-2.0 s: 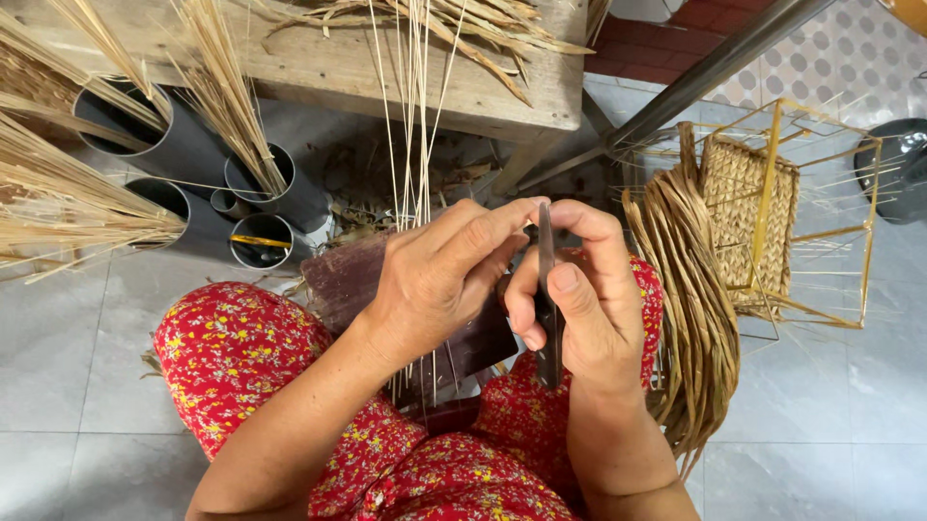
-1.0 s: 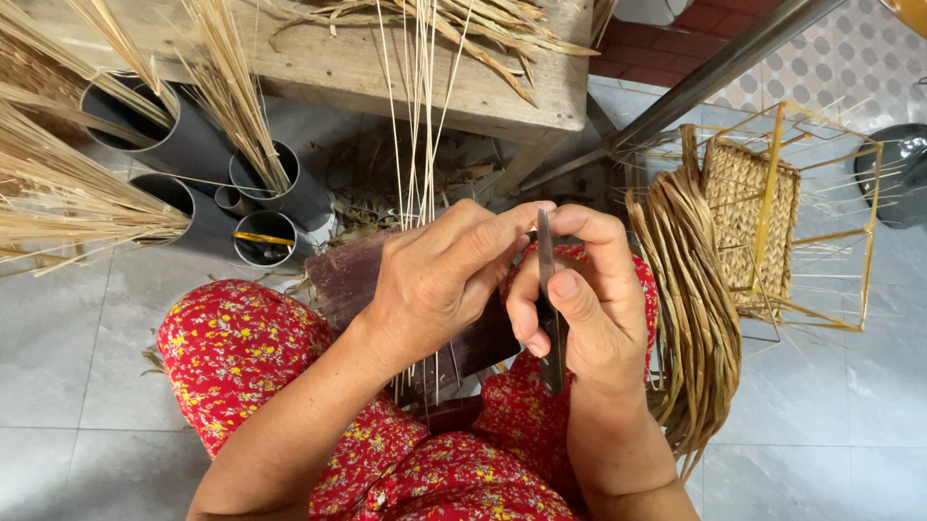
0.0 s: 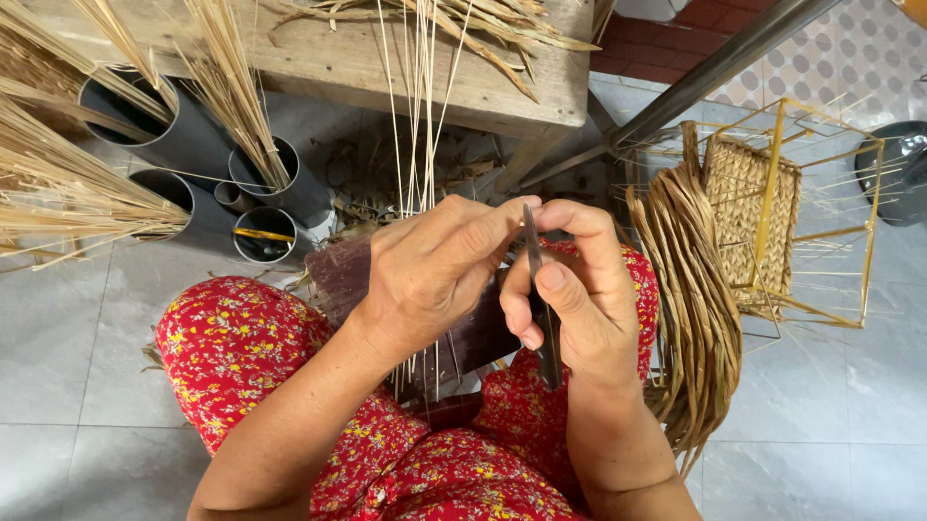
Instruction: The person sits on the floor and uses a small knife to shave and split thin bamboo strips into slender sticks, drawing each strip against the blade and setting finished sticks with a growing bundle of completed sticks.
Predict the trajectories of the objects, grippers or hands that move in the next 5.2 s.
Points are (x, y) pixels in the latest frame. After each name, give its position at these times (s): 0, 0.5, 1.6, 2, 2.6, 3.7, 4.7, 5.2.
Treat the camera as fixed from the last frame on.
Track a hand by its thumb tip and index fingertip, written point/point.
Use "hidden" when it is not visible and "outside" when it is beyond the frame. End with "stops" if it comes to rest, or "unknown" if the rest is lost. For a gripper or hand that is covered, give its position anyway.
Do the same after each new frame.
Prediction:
small black-handled knife: (540, 295) (539, 296) (540, 286) (542, 288) (533, 290) (546, 282) (522, 277) (498, 279)
thin bamboo strip: hidden hidden hidden (521, 229) hidden (527, 226) (501, 205) (445, 201)
left hand: (502, 233)/(524, 201) (498, 232)/(521, 206) (495, 235)/(512, 216) (511, 237)/(513, 219) (504, 225)/(508, 207) (511, 232)/(510, 220) (484, 219)/(477, 172) (416, 185)/(399, 183)
right hand: (554, 265)/(543, 220) (553, 266)/(542, 226) (548, 254)/(538, 217) (553, 254)/(539, 216) (541, 257)/(531, 215) (555, 240)/(542, 222) (520, 229)/(515, 205) (470, 216)/(467, 205)

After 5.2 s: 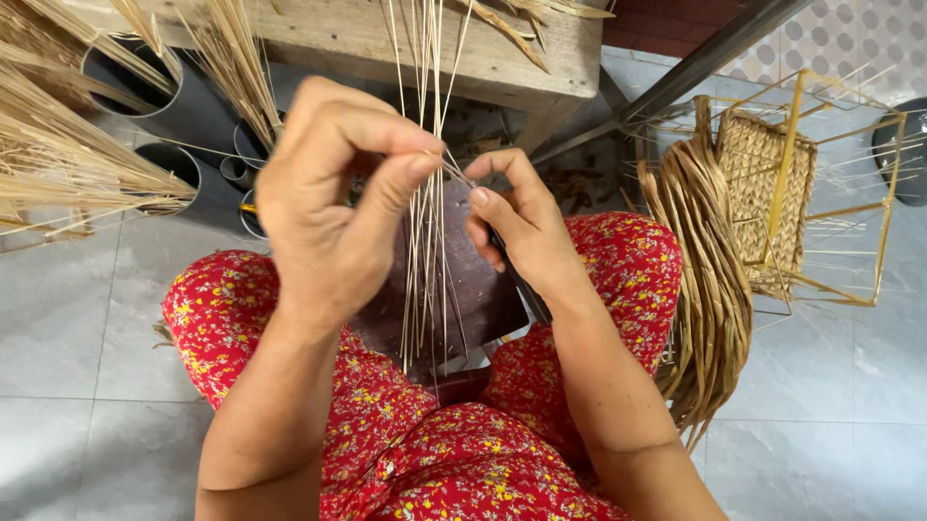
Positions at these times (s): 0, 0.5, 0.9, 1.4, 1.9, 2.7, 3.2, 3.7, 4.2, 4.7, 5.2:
small black-handled knife: (507, 253) (520, 233) (522, 231) (513, 236) (521, 229) (521, 246) (529, 219) (475, 239) (463, 243) (470, 233) (573, 197)
thin bamboo strip: (455, 171) (485, 148) (491, 145) (404, 121) (487, 155) (348, 110) (380, 180) (415, 179) hidden hidden hidden
bundle of slender bamboo sticks: (429, 188) (429, 188) (429, 188) (429, 188) (429, 188) (429, 188) (429, 188) (429, 188) (435, 178) (439, 156) (446, 149)
left hand: (426, 150)/(410, 148) (447, 146)/(382, 31) (481, 165)/(482, 103) (329, 61)/(349, 63) (489, 147)/(490, 120) (101, 32)/(132, 41) (313, 78)/(321, 68) (433, 117)/(414, 88) (435, 148)/(409, 134) (446, 151)/(450, 136) (442, 157)/(421, 113)
right hand: (479, 189)/(476, 178) (498, 171)/(496, 164) (498, 166)/(495, 157) (480, 182)/(479, 175) (497, 167)/(495, 166) (493, 196)/(496, 192) (508, 177)/(493, 176) (438, 202)/(445, 218) (427, 217)/(433, 203) (432, 215)/(442, 181) (542, 169)/(522, 153)

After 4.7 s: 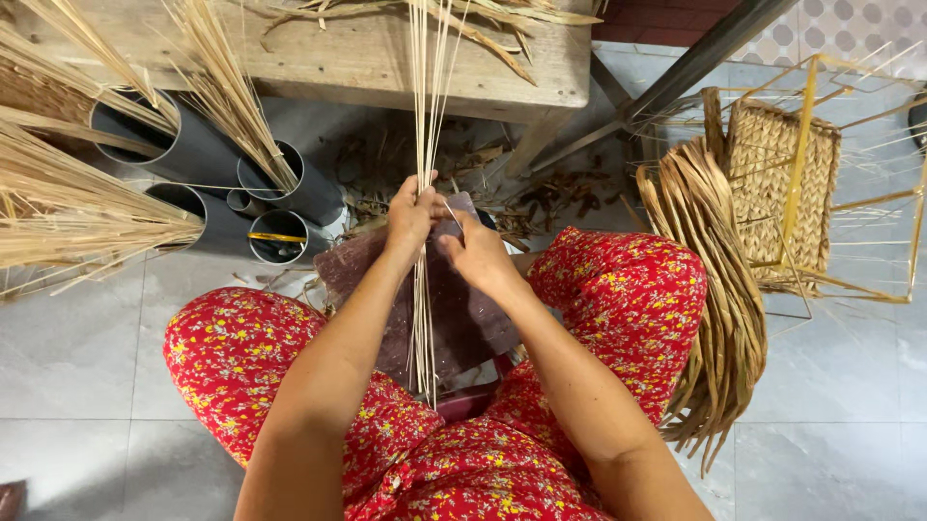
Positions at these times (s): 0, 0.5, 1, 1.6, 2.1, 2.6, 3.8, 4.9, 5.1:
small black-handled knife: (471, 246) (570, 207) (583, 73) hidden hidden outside hidden (663, 171) (617, 149)
bundle of slender bamboo sticks: (424, 181) (433, 176) (435, 169) (452, 163) (455, 166) (443, 168) (423, 159) stops
long wider bamboo strip: hidden hidden hidden outside outside outside (298, 232) (370, 207) (376, 208)
left hand: (443, 166)/(447, 151) (439, 173)/(417, 131) (462, 224)/(408, 168) (481, 238)/(439, 196) (463, 232)/(472, 231) (460, 221)/(464, 213) (435, 200)/(450, 159) (436, 165)/(456, 149) (440, 167)/(457, 142)
right hand: (432, 231)/(440, 196) (536, 181)/(516, 165) (554, 7)/(546, 12) outside outside outside (501, 164)/(499, 149) (624, 151)/(612, 132) (617, 166)/(594, 156)

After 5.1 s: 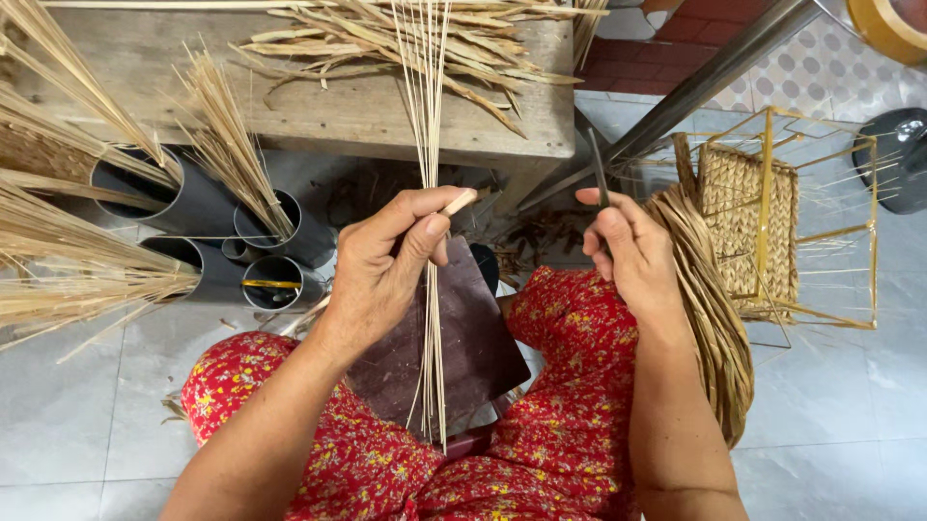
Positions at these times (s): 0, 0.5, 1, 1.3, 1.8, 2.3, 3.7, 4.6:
small black-handled knife: (604, 195) (536, 299) (547, 317) (552, 322) (548, 326) (545, 328) (530, 296) (533, 283)
long wider bamboo strip: (384, 260) (386, 282) (392, 290) (392, 295) (379, 294) stops
left hand: (445, 220)/(461, 197) (475, 261)/(487, 249) (480, 277)/(495, 266) (483, 286)/(493, 274) (484, 294)/(495, 281) (488, 301)/(494, 285) (481, 283)/(489, 274) (488, 282)/(487, 276)
right hand: (605, 212)/(582, 201) (556, 301)/(509, 237) (570, 313)/(510, 266) (574, 317)/(521, 274) (570, 325)/(522, 281) (564, 324)/(521, 293) (551, 286)/(529, 259) (547, 275)/(523, 258)

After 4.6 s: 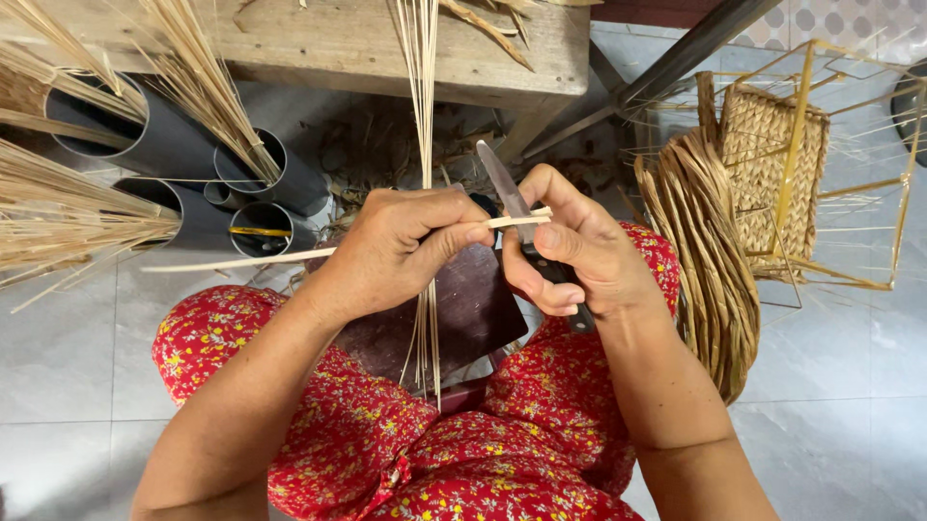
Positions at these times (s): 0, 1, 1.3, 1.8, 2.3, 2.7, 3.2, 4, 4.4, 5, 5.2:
small black-handled knife: (533, 236) (550, 220) (545, 215) (556, 218) (486, 229) (537, 218) (518, 229) (743, 213) (915, 328) (464, 203) (462, 199)
long wider bamboo strip: (362, 246) (408, 228) (400, 237) (460, 217) (449, 224) (459, 212) (515, 198) (611, 190) (922, 110) (449, 191) (447, 184)
left hand: (484, 234)/(483, 227) (467, 215)/(465, 224) (474, 213)/(470, 225) (491, 215)/(495, 222) (440, 227)/(441, 235) (438, 221)/(442, 233) (470, 218)/(464, 234) (449, 212)/(456, 183) (463, 210)/(478, 216) (436, 246)/(438, 274) (432, 243)/(435, 270)
right hand: (549, 227)/(524, 208) (573, 214)/(539, 186) (568, 206)/(531, 187) (575, 210)/(544, 186) (505, 228)/(475, 208) (548, 211)/(515, 184) (536, 216)/(503, 204) (784, 226)/(763, 175) (883, 269)/outside (452, 217)/(475, 168) (449, 215)/(471, 164)

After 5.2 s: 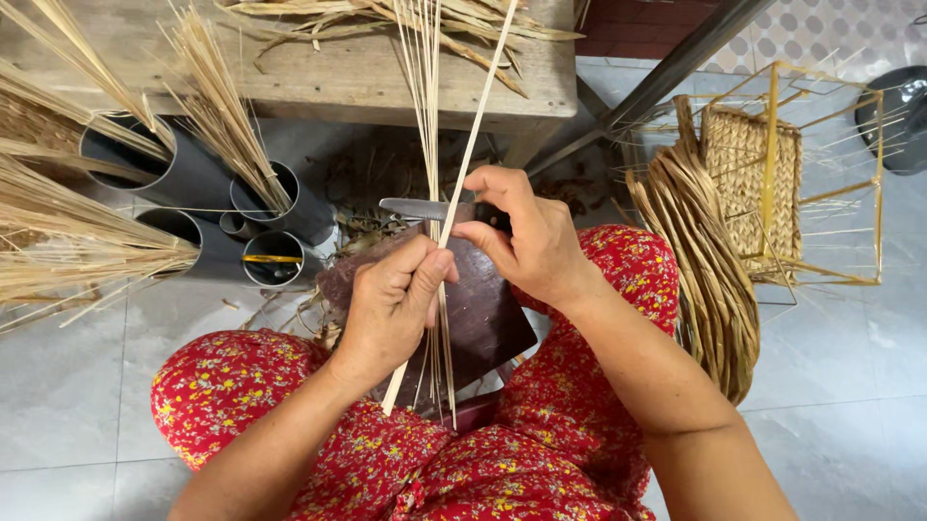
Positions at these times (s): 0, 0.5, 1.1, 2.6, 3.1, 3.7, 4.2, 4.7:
small black-handled knife: (471, 213) (557, 131) (497, 172) (607, 63) (598, 64) (591, 80) (540, 125) (530, 186)
long wider bamboo strip: (456, 200) (502, 218) (467, 224) (460, 248) (449, 245) (462, 240) (465, 229) (476, 246)
left hand: (444, 255)/(447, 282) (471, 299)/(473, 318) (477, 206)/(484, 239) (440, 277)/(456, 298) (420, 291)/(437, 312) (427, 284)/(449, 303) (460, 232)/(477, 222) (476, 224)/(485, 231)
right hand: (458, 230)/(478, 180) (543, 148)/(554, 117) (488, 180)/(495, 138) (590, 67)/(590, 43) (590, 68)/(596, 43) (581, 84)/(591, 50) (520, 133)/(533, 83) (516, 196)/(507, 144)

